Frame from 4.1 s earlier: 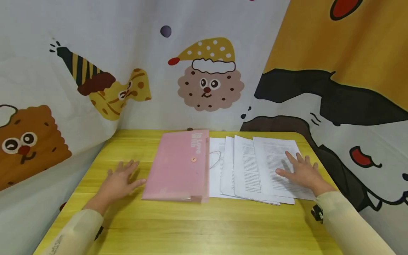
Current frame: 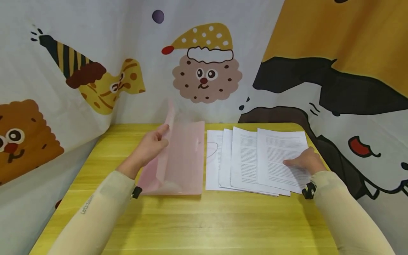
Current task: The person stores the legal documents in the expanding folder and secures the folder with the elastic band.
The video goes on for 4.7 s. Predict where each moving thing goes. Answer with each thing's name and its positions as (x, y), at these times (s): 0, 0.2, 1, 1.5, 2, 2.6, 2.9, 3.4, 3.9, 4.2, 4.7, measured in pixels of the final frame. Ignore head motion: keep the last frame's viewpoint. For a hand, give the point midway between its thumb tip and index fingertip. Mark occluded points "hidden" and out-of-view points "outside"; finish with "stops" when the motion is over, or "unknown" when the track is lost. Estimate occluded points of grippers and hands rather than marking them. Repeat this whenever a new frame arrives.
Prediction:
white printed document: (282, 159) (284, 159) (280, 163) (281, 152) (250, 137) (253, 124) (246, 126) (224, 156) (213, 164) stops
left hand: (169, 135) (168, 136) (171, 135) (164, 131) (168, 133) (169, 134) (171, 136) (173, 136) (175, 137) (174, 136) (177, 138)
right hand: (303, 158) (304, 157) (299, 157) (300, 146) (270, 136) (267, 130) (260, 131) (241, 152) (231, 158) stops

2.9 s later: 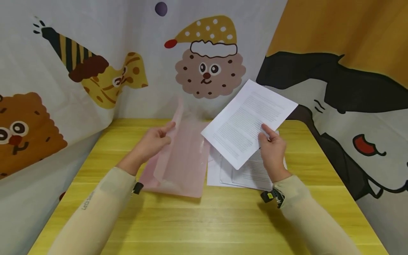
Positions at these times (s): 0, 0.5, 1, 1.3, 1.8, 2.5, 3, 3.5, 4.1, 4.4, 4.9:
white printed document: (249, 123) (225, 153) (215, 160) (215, 157) (214, 160) (202, 160) (192, 159) (192, 158) stops
left hand: (173, 131) (175, 132) (177, 133) (176, 132) (179, 134) (182, 134) (183, 134) (183, 133) (182, 133) (180, 131) (180, 130)
right hand: (263, 128) (244, 149) (234, 155) (234, 152) (231, 153) (220, 154) (212, 150) (217, 152) (216, 156) stops

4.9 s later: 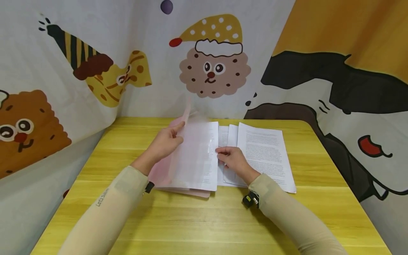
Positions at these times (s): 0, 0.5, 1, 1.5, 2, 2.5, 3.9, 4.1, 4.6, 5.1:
pink expanding folder: (179, 155) (182, 155) (184, 155) (184, 155) (186, 155) (188, 157) (187, 158) (186, 158) stops
left hand: (184, 129) (185, 129) (187, 129) (186, 129) (188, 130) (189, 131) (194, 137) (191, 135) (186, 133) (184, 135)
right hand: (217, 154) (215, 150) (213, 153) (210, 154) (210, 153) (210, 159) (282, 150) (283, 144) (282, 146) (280, 147)

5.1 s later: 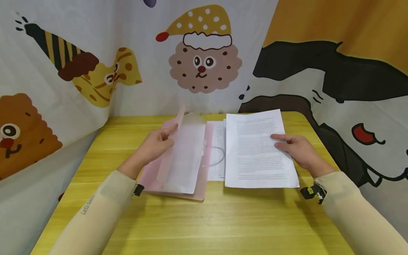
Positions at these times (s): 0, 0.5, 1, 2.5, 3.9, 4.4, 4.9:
white printed document: (258, 150) (241, 149) (237, 151) (196, 155) (188, 155) (189, 157) (192, 159)
left hand: (175, 133) (175, 133) (176, 133) (183, 133) (181, 131) (183, 132) (185, 134)
right hand: (274, 140) (255, 137) (251, 139) (210, 144) (204, 150) (203, 152) (212, 149)

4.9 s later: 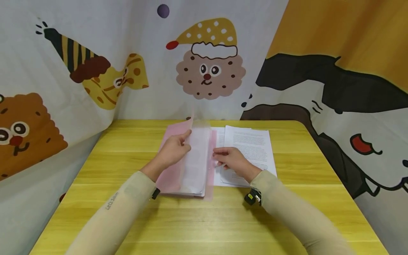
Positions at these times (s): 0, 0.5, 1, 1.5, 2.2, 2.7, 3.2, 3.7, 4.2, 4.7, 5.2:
white printed document: (250, 154) (250, 158) (265, 161) (263, 160) (265, 161) (264, 158) (255, 132) (253, 122) (257, 122) (249, 127) (259, 127)
left hand: (190, 137) (197, 143) (196, 143) (194, 143) (187, 140) (185, 140) stops
right hand: (215, 154) (273, 146) (288, 155) (282, 155) (278, 147) (280, 152) (272, 138) (266, 131) (269, 131) (263, 135) (271, 136)

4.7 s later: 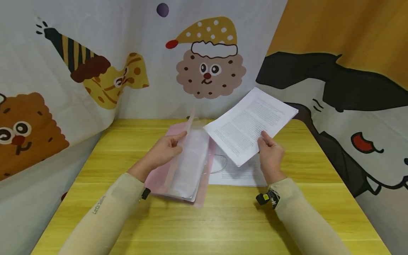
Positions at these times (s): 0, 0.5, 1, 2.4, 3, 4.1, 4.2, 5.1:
white printed document: (249, 126) (259, 126) (258, 119) (219, 160) (207, 158) (195, 158) (194, 158) (196, 164)
right hand: (264, 134) (271, 135) (269, 130) (239, 155) (223, 155) (214, 154) (212, 154) (229, 146)

